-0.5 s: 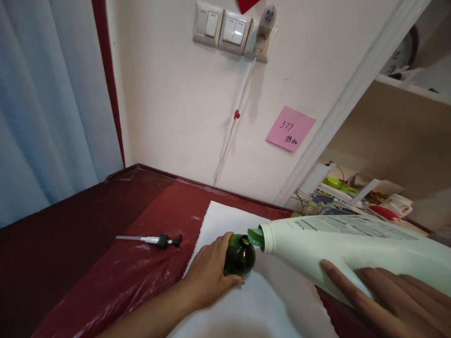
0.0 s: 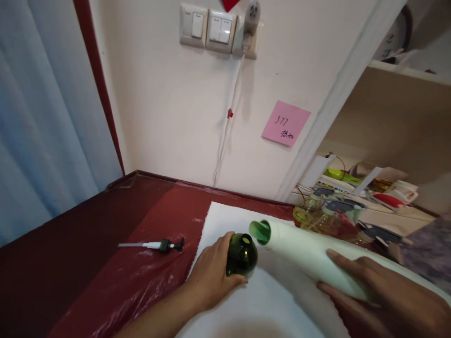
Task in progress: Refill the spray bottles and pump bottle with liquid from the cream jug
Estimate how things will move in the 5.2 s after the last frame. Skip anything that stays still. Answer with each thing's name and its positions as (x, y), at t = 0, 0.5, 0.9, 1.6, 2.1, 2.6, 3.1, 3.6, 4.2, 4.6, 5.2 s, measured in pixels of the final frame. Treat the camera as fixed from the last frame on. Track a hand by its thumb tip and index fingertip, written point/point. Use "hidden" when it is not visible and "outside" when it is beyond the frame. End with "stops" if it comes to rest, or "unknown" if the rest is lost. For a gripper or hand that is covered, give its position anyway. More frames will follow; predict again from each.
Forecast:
cream jug with green spout: hidden (304, 226) (289, 219) stops
black pump head with white tube: (163, 246) (163, 246) (163, 246) (163, 246) (166, 244) (244, 200) (260, 196) (251, 220) (247, 228) (251, 228) (253, 228)
left hand: (242, 280)/(236, 236) (238, 271)/(230, 231) (235, 267)/(229, 229) (233, 272)/(228, 225) (160, 249)/(174, 240) (244, 201)/(232, 187) (258, 197)/(248, 185) (252, 227)/(244, 214) (250, 239)/(239, 225) (252, 234)/(245, 228) (255, 236)/(250, 225)

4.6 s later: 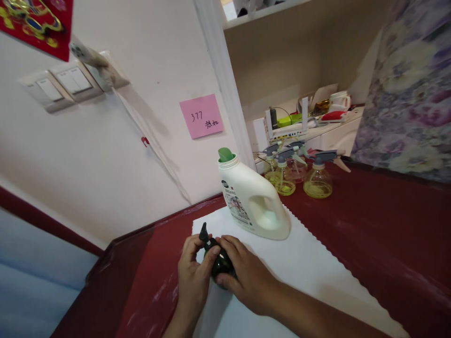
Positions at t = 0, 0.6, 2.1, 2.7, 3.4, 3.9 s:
left hand: (214, 245)/(210, 241) (217, 246)/(213, 236) (214, 245)/(208, 237) (212, 248)/(205, 238) (209, 250)/(208, 237) (168, 290)/(174, 276)

